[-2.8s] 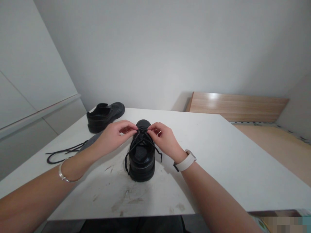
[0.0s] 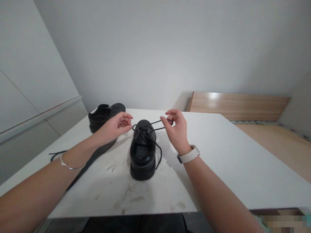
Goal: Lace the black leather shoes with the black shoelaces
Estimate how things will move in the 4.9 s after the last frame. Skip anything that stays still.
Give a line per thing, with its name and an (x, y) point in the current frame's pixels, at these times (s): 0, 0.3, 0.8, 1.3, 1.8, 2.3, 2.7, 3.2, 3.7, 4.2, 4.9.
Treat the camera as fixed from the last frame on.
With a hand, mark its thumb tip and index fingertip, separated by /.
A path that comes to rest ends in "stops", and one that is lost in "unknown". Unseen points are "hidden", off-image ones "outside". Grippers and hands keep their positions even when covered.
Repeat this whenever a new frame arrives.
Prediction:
black shoelace: (145, 130) (148, 125) (146, 126) (144, 133) (148, 130) (150, 121) (146, 114) (116, 158) (99, 135) (94, 136) (88, 137)
left hand: (135, 127)/(133, 120) (135, 123)/(133, 127) (109, 108)/(109, 103) (116, 150)/(137, 130) (148, 127)/(145, 129) (144, 122)/(139, 121) (118, 113)/(116, 114) unknown
right hand: (163, 117)/(167, 115) (180, 106)/(184, 108) (192, 104)/(193, 112) (168, 112)/(160, 119) (151, 128)/(148, 126) (157, 122)/(158, 126) (186, 109)/(187, 114) (154, 108)/(142, 115) (141, 134)/(136, 121) (145, 141)/(146, 133) (144, 134)/(144, 131)

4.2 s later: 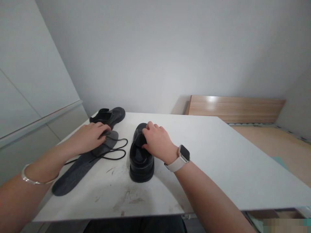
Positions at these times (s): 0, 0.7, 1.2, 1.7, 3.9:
right hand: (144, 144)/(145, 136) (143, 137)/(143, 134) (141, 136)/(141, 134) (142, 138)/(143, 135) (143, 128)/(145, 133)

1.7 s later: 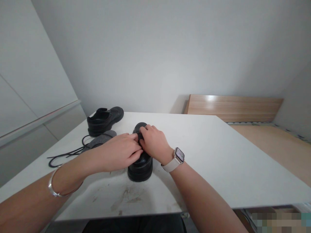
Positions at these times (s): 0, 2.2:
left hand: (141, 151)/(136, 159) (71, 158)/(84, 144)
right hand: (140, 137)/(141, 135) (141, 128)/(143, 132)

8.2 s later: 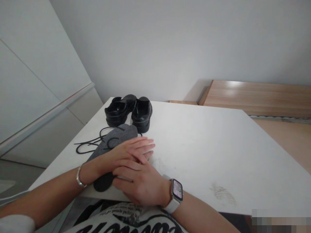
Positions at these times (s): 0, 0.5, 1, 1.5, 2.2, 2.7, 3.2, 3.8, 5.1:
black leather shoe: (142, 115) (143, 115) (143, 115) (156, 118) (161, 128) (161, 131) (170, 144) (171, 146) (168, 149)
gray insole: (121, 144) (121, 144) (121, 144) (116, 167) (115, 173) (151, 179) (196, 175) (200, 164) (178, 140)
right hand: (119, 186)/(115, 184) (125, 182)/(120, 181) (122, 177)/(117, 170) (123, 175)/(125, 174) (139, 167)/(137, 165) (164, 162)/(167, 158) (197, 158)/(196, 150) (202, 167)/(204, 154) (184, 136)/(194, 143)

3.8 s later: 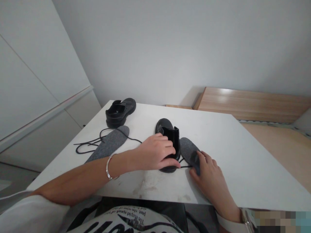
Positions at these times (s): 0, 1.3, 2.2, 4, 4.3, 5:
black leather shoe: (168, 144) (166, 149) (158, 146) (162, 150) (161, 150) (157, 146)
black shoelace: (139, 141) (139, 141) (139, 141) (139, 141) (139, 141) (174, 162)
gray insole: (194, 162) (174, 138) hidden hidden hidden hidden
left hand: (180, 165)/(170, 155) (164, 122)/(160, 126) (155, 121)/(151, 126) (156, 124)/(154, 128) (157, 124)/(154, 128) (156, 116)/(155, 122)
right hand: (196, 165)/(197, 153) (179, 135)/(188, 141) unknown

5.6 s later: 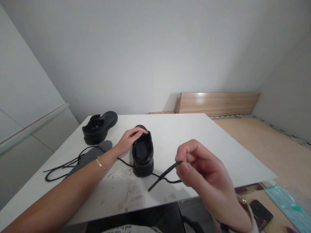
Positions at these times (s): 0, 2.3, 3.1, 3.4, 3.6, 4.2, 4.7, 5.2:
black leather shoe: (143, 151) (141, 153) (148, 166) stops
black shoelace: (156, 175) hidden (132, 146) (138, 144) (141, 142) (149, 143) stops
right hand: (182, 160)/(181, 164) (142, 139)/(144, 130) (160, 153)/(152, 153) (168, 139)/(166, 132) (172, 138)/(169, 131) (159, 141)/(161, 142) (161, 147)/(160, 147) (162, 148)/(163, 150)

